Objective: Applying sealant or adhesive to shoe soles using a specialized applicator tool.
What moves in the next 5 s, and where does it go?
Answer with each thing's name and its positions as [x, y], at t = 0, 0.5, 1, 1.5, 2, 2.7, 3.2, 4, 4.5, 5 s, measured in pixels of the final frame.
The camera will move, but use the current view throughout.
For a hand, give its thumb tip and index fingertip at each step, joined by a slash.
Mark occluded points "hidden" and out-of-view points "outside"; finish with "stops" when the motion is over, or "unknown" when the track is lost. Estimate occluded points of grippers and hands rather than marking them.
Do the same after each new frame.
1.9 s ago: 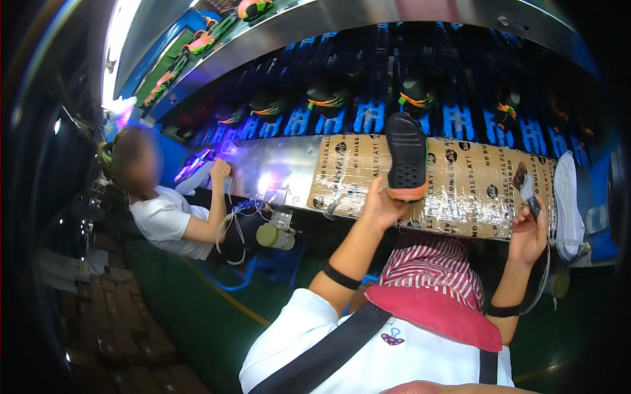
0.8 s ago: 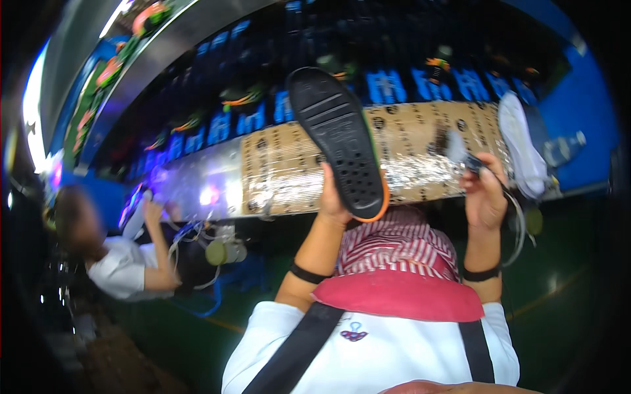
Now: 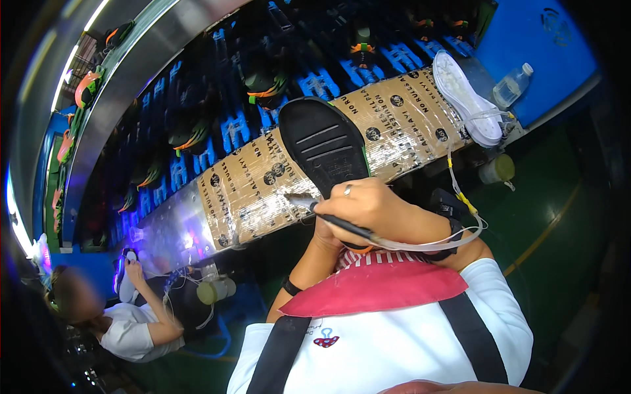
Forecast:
black shoe sole with orange and green rim: [332, 167] [327, 169] [324, 166] [306, 152] [284, 153] [271, 152] [282, 144] [364, 161] [368, 183] [342, 161]
black applicator brush with feed tube: [333, 219] [347, 191] [353, 184] [345, 213] [352, 220] [356, 228] [355, 215] [358, 219] [359, 233] [363, 212]
left hand: [326, 191]/[356, 182] [317, 192]/[350, 179] [312, 187]/[343, 175] [300, 185]/[329, 169] [281, 181]/[317, 156] [263, 180]/[306, 155] [265, 174]/[305, 155] [320, 168]/[337, 173] [335, 176]/[346, 184] [310, 163]/[329, 171]
right hand: [337, 213]/[325, 199] [345, 197]/[339, 179] [349, 190]/[345, 175] [342, 217]/[338, 202] [346, 226]/[339, 211] [347, 241]/[336, 223] [353, 231]/[343, 215] [357, 232]/[345, 220] [362, 242]/[349, 232] [369, 224]/[357, 211]

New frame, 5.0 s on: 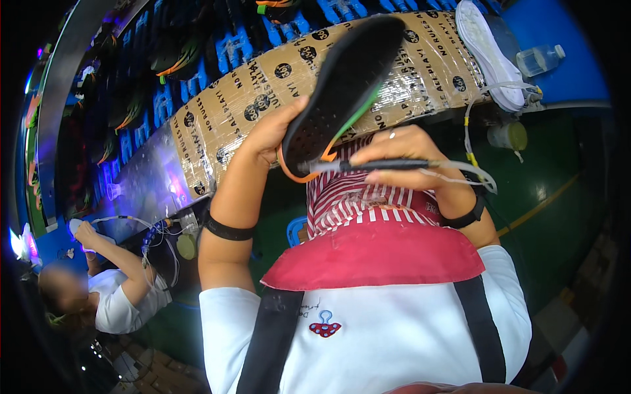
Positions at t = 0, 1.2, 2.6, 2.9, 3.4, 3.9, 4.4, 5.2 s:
black shoe sole with orange and green rim: [342, 97] [340, 121] [310, 104] [307, 91] [286, 78] [264, 80] [258, 74] [344, 74]
black applicator brush with feed tube: [367, 165] [373, 74] [356, 112] [348, 140] [339, 148] [341, 179] [352, 165] [350, 183]
left hand: [303, 96]/[324, 106] [301, 137]/[345, 120] [281, 140]/[311, 115] [275, 132]/[326, 95] [258, 125]/[304, 73] [259, 115]/[285, 72] [223, 124]/[287, 69] [251, 100]/[302, 76]
right hand: [373, 181]/[360, 163] [364, 75]/[370, 58] [341, 127]/[342, 107] [339, 146]/[338, 126] [332, 161]/[327, 136] [331, 189]/[320, 164] [346, 189]/[333, 165] [349, 199]/[333, 184]

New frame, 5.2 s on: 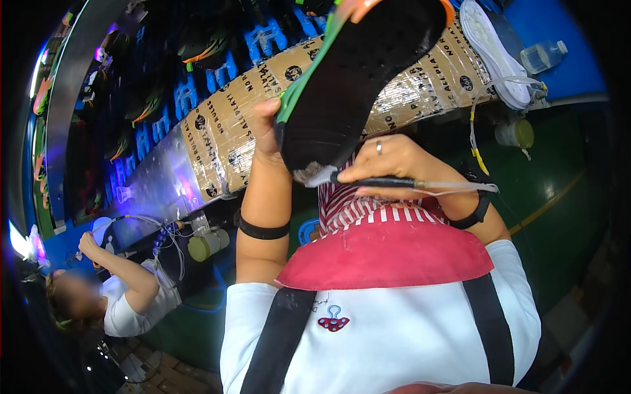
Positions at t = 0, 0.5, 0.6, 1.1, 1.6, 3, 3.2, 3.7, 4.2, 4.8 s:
black shoe sole with orange and green rim: [353, 74] [372, 121] [371, 120] [363, 137] [345, 139] [342, 116] [336, 97] [299, 78] outside hidden
black applicator brush with feed tube: [363, 180] [376, 192] [369, 183] [365, 189] [381, 185] [414, 83] [375, 114] [454, 49] stops
left hand: [263, 101]/[313, 77] [314, 99]/[339, 103] [321, 96]/[342, 104] [332, 98]/[343, 114] [319, 96]/[330, 112] [303, 103]/[337, 97] [293, 93]/[330, 85] [257, 135]/[227, 112] outside unknown
right hand: [362, 196]/[347, 181] [374, 205]/[358, 194] [371, 201]/[355, 191] [369, 196]/[355, 187] [383, 194]/[365, 184] [400, 93]/[402, 77] [366, 123]/[363, 105] [450, 49]/[449, 44] stops

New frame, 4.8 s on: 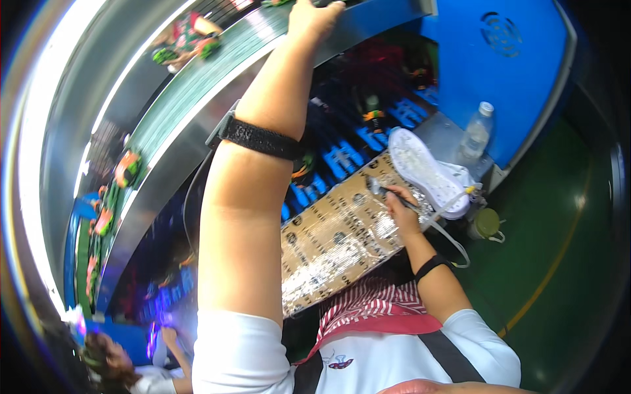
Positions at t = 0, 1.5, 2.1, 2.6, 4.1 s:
black shoe sole with orange and green rim: hidden [303, 253] [319, 262] [330, 270] [277, 264]
black applicator brush with feed tube: [391, 194] [388, 217] [353, 258] [312, 296] [319, 322]
left hand: [322, 5]/outside [280, 277]/[299, 265] [310, 278]/[337, 267] [324, 288]/[345, 278] [277, 288]/[305, 267]
right hand: [385, 194]/[383, 190] [388, 217]/[385, 211] [348, 260]/[345, 252] [315, 297]/[310, 289] [318, 326]/[312, 318]

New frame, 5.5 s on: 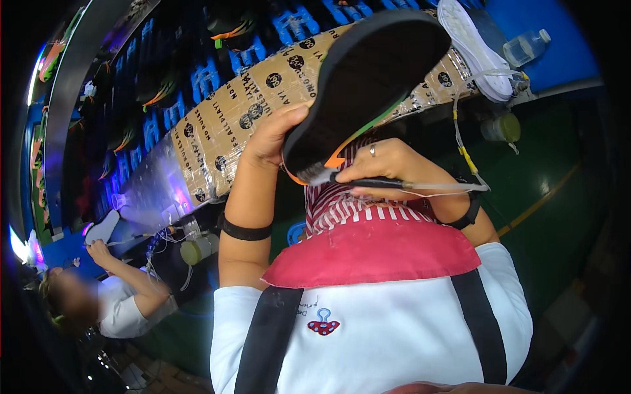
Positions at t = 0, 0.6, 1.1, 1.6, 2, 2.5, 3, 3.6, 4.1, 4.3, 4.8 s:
black shoe sole with orange and green rim: [363, 91] [371, 126] [347, 93] [299, 105] [330, 112] [346, 122] [346, 117] [331, 108] [318, 92] [310, 83] [290, 78]
black applicator brush with feed tube: [357, 180] [355, 178] [373, 174] [403, 100] [394, 89] [355, 92] [351, 101] [353, 104] [349, 116] [340, 143] [358, 138]
left hand: [292, 106]/[321, 99] [333, 117]/[346, 123] [307, 97]/[328, 103] [277, 114]/[300, 95] [293, 129]/[342, 114] [277, 152]/[318, 125] [256, 160]/[300, 125] [294, 133]/[337, 112] [282, 132]/[327, 100] [277, 125]/[336, 87] [260, 128]/[312, 76]
right hand: [356, 188]/[343, 175] [359, 198]/[347, 186] [373, 189]/[360, 175] [412, 105]/[400, 92] [387, 90]/[386, 80] [349, 92]/[356, 82] [346, 107]/[346, 91] [342, 112]/[345, 91] [342, 125]/[341, 104] [332, 153]/[330, 132] [347, 150]/[348, 126]

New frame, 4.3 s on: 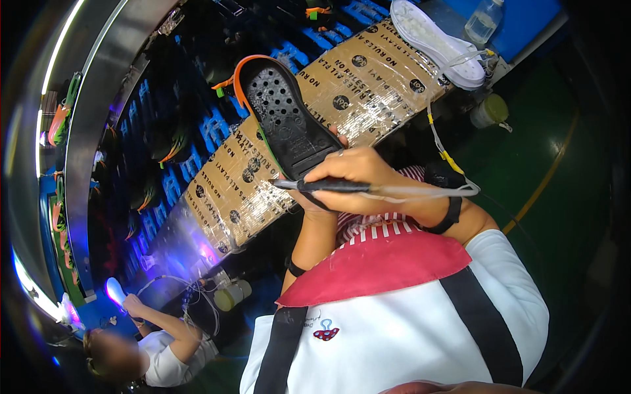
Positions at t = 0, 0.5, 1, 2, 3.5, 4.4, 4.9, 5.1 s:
black shoe sole with orange and green rim: [291, 133] [271, 134] [269, 132] [251, 130] [344, 169] [324, 177] [326, 166] [325, 164]
black applicator brush with feed tube: [323, 185] [338, 176] [337, 179] [342, 201] [345, 213] [360, 205] [364, 155] [377, 134]
left hand: [271, 178]/[315, 129] [256, 184]/[291, 125] [254, 179]/[285, 126] [232, 184]/[272, 127] [304, 143]/[325, 152] [291, 146]/[308, 159] [285, 146]/[303, 142] [285, 157]/[311, 152]
right hand: [319, 195]/[312, 177] [332, 189]/[326, 168] [333, 190]/[325, 170] [344, 218]/[329, 203] [351, 223]/[337, 218] [371, 213]/[350, 208] [360, 163]/[354, 153] [369, 142]/[365, 133]

